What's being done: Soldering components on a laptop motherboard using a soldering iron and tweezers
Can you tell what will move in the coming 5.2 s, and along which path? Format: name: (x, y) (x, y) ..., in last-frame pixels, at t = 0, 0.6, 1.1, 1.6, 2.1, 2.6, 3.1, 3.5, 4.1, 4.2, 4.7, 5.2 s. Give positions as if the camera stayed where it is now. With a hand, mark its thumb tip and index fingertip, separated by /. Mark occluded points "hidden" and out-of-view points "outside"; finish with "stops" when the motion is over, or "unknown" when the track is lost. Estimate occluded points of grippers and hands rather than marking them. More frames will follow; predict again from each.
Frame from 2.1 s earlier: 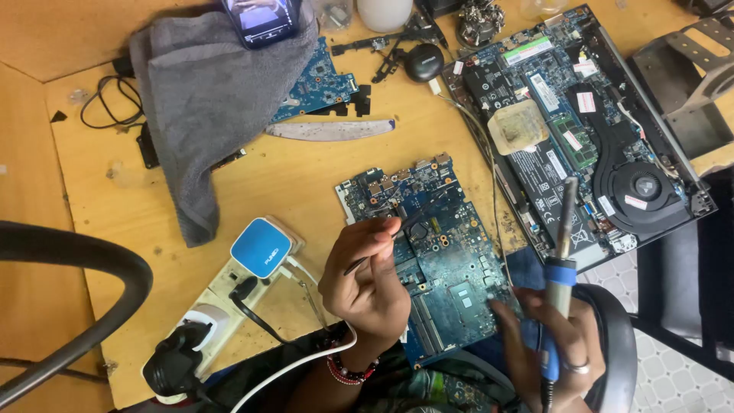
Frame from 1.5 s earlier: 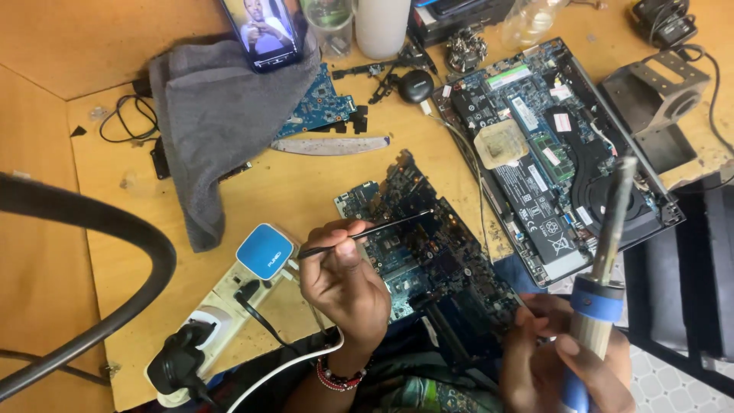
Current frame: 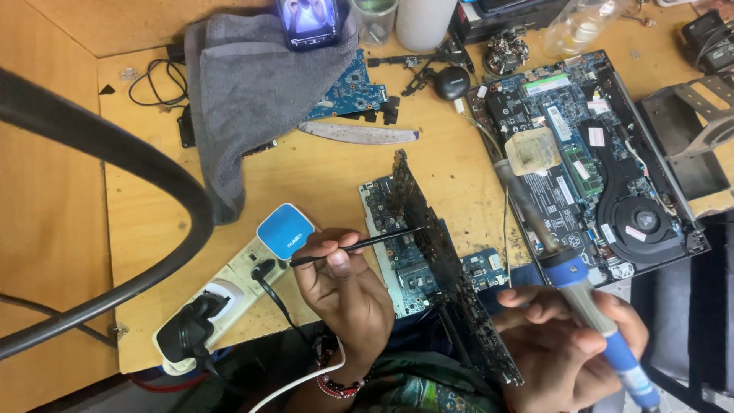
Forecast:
blue and grey soldering iron: (567, 273) (553, 275) (543, 268) (539, 269) (545, 263) (550, 278) (551, 276) (548, 270) (552, 277) (542, 283) (549, 276) (534, 293)
black tweezers: (358, 244) (355, 241) (355, 240) (357, 239) (365, 233) (374, 233) stops
large blue laptop motherboard: (450, 270) (460, 263) (455, 263) (447, 264) (449, 258) (455, 262) (451, 257) (452, 255) (448, 258) (441, 260) (449, 256) (423, 268)
left hand: (335, 252)/(333, 249) (332, 248)/(328, 247) (332, 247)/(329, 243) (336, 247)/(332, 244) (341, 239)/(341, 238) (351, 240)/(344, 237) (353, 239)/(352, 235) stops
right hand: (598, 352)/(620, 304) (614, 318)/(586, 280) (601, 302)/(574, 268) (597, 301)/(566, 268) (603, 293)/(568, 260) (607, 315)/(581, 282) (606, 313)/(580, 281) (601, 305)/(576, 274) (605, 298)/(546, 295) (593, 311)/(567, 293) (601, 302)/(572, 281) (563, 293)/(484, 327)

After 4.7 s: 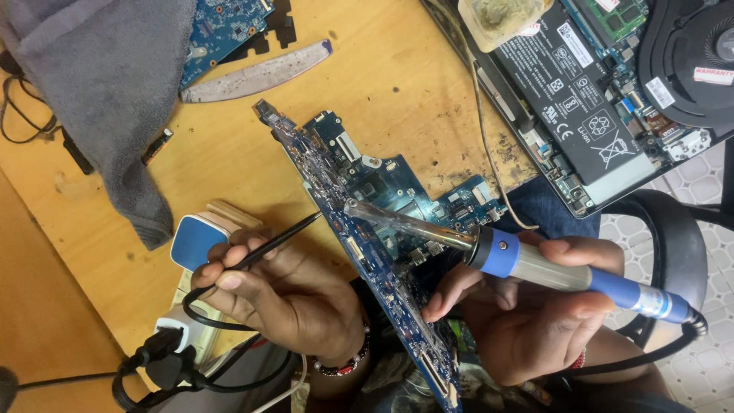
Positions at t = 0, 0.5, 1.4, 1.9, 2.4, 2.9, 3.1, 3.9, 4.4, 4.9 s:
blue and grey soldering iron: (508, 257) (506, 266) (509, 255) (511, 257) (512, 252) (513, 215) (513, 203) (515, 203) (512, 198) (511, 198)
black tweezers: (264, 249) (261, 253) (264, 254) (266, 252) (265, 251) (261, 254) (254, 258) (218, 298) (215, 297) (224, 282)
large blue laptop motherboard: (367, 250) (363, 253) (369, 253) (372, 253) (370, 252) (373, 257) (373, 257) (373, 257) (372, 264) (372, 263)
left hand: (225, 279)/(211, 274) (224, 283)/(211, 274) (231, 282)/(217, 273) (230, 280)/(215, 274) (228, 280)/(216, 274) (224, 281)/(215, 276) (223, 280)/(215, 275) (199, 314)/(196, 309) (199, 308)/(196, 306) (201, 298)/(200, 289)
right hand: (593, 297)/(550, 253) (545, 264)/(443, 324) (564, 289)/(534, 266) (594, 295)/(554, 255) (594, 289)/(554, 255) (596, 234)/(545, 206) (596, 217)/(540, 190) (554, 212)/(517, 189) (547, 210)/(515, 185) (543, 209)/(513, 189)

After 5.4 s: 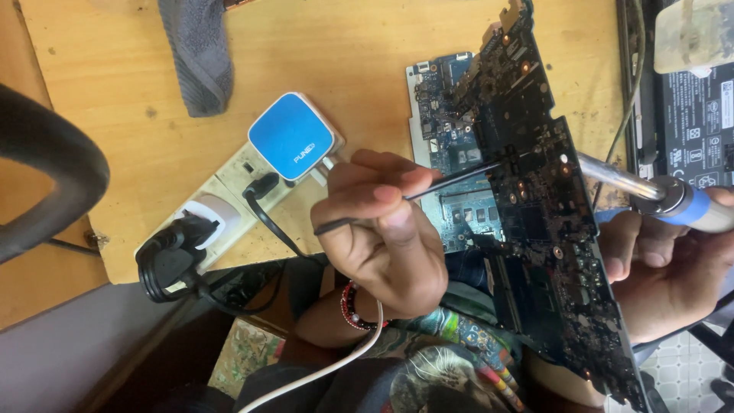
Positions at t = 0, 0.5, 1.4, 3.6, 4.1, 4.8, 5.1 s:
blue and grey soldering iron: (700, 209) (705, 213) (708, 223) (685, 287) (710, 293) outside outside
black tweezers: (413, 195) (429, 210) (422, 185) (436, 188) (417, 190) (470, 187) (449, 196)
large blue laptop motherboard: (548, 210) (551, 210) (545, 214) (541, 231) (547, 226) (566, 209) (518, 183)
left hand: (394, 199)/(387, 198) (413, 222)/(410, 220) (394, 195)/(386, 191) (414, 194)/(410, 189) (384, 205)/(380, 194) (439, 197)/(446, 186) (422, 204)/(426, 193)
right hand: (727, 236)/(713, 203) (719, 234)/(717, 209) outside/(726, 215) outside/(723, 254) unknown

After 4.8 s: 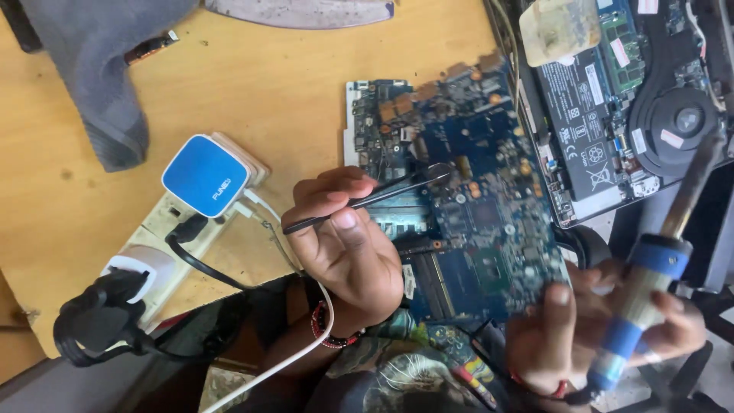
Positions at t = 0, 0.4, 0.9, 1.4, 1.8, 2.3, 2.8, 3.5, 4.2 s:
blue and grey soldering iron: (657, 259) (632, 202) (603, 175) (577, 236) (544, 240) (589, 232) (541, 168) (536, 159) (540, 145)
black tweezers: (365, 200) (351, 211) (352, 205) (395, 223) (451, 298) (425, 187) (393, 157) (394, 127) (397, 123)
large blue laptop motherboard: (476, 201) (445, 183) (423, 180) (426, 182) (427, 174) stops
left hand: (339, 214)/(342, 203) (328, 223)/(328, 212) (335, 219)/(333, 207) (399, 255)/(403, 247) (446, 341)/(439, 321) (399, 227)/(426, 210) (406, 202)/(426, 170) (430, 181)/(413, 144) (430, 180)/(414, 144)
right hand: (570, 290)/(654, 304) (588, 226)/(585, 223) (503, 186)/(573, 202) (521, 270)/(528, 238) (518, 272)/(519, 215) (581, 276)/(616, 269) (574, 198)/(613, 185) (579, 189)/(602, 170) (582, 156)/(596, 152)

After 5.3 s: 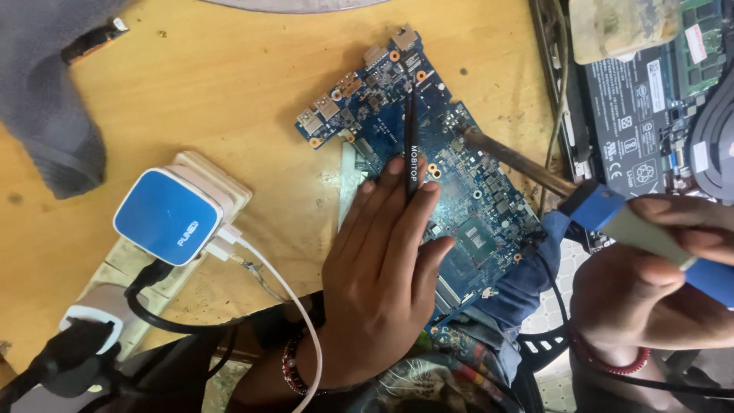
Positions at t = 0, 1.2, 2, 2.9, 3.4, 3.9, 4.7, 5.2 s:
blue and grey soldering iron: (601, 210) (575, 211) (543, 235) (561, 223) (586, 236) (599, 243) (638, 254) (716, 208)
black tweezers: (413, 161) (424, 150) (420, 149) (417, 148) (412, 159) (325, 165) (319, 194) (317, 215)
large blue laptop motherboard: (438, 179) (438, 179) (438, 179) (438, 179) (438, 179) (438, 179) (443, 197) (467, 188)
left hand: (450, 237)/(434, 188) (466, 231)/(441, 176) (463, 232)/(438, 176) (455, 233)/(434, 176) (453, 239)/(431, 178) (446, 275)/(353, 190) (409, 290)/(341, 208) (416, 320)/(350, 251)
right hand: (696, 247)/(686, 246) (641, 246)/(655, 235) (567, 283)/(595, 259) (614, 300)/(643, 260) (646, 291)/(669, 291) (562, 312)/(576, 305) (564, 294)/(611, 324) (679, 294)/(663, 251)

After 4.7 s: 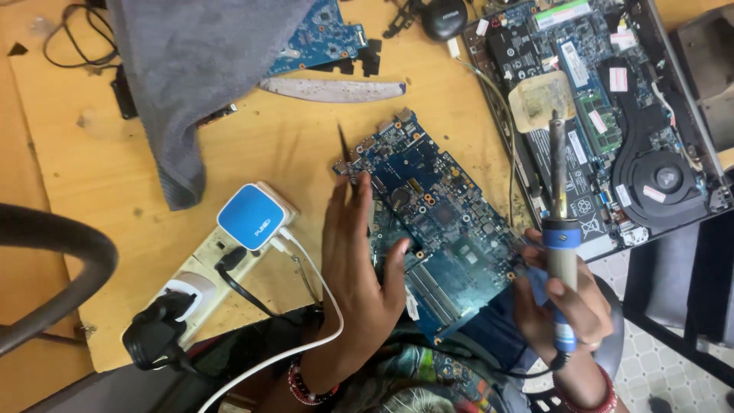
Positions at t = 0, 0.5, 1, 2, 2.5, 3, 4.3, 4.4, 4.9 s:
blue and grey soldering iron: (561, 237) (599, 203) (688, 129) outside outside (580, 315) (547, 293) (585, 285) (554, 251)
black tweezers: (354, 178) (354, 184) (379, 226) (364, 215) (363, 203) (341, 219) (409, 309) (412, 356) hidden
large blue laptop motherboard: (436, 224) (453, 214) (464, 183) (539, 188) (528, 215) (470, 230) (429, 219) stops
small L-shaped motherboard with white edge strip: (388, 241) (388, 241) (412, 257) (377, 210) (349, 180) (319, 179) stops
left hand: (404, 240)/(366, 186) (408, 255)/(371, 202) (434, 300)/(393, 251) (421, 274)/(385, 240) (431, 265)/(377, 207) (423, 294)/(354, 233) (409, 366)/(404, 351) (415, 402)/(412, 384) (445, 399)/(447, 377)
right hand: (522, 276)/(549, 286) (592, 264)/(577, 236) (646, 204)/(635, 170) (669, 236)/outside (668, 314)/(666, 273) (528, 353)/(527, 363) (537, 343)/(551, 346) (581, 323)/(595, 346) (578, 307)/(620, 302)

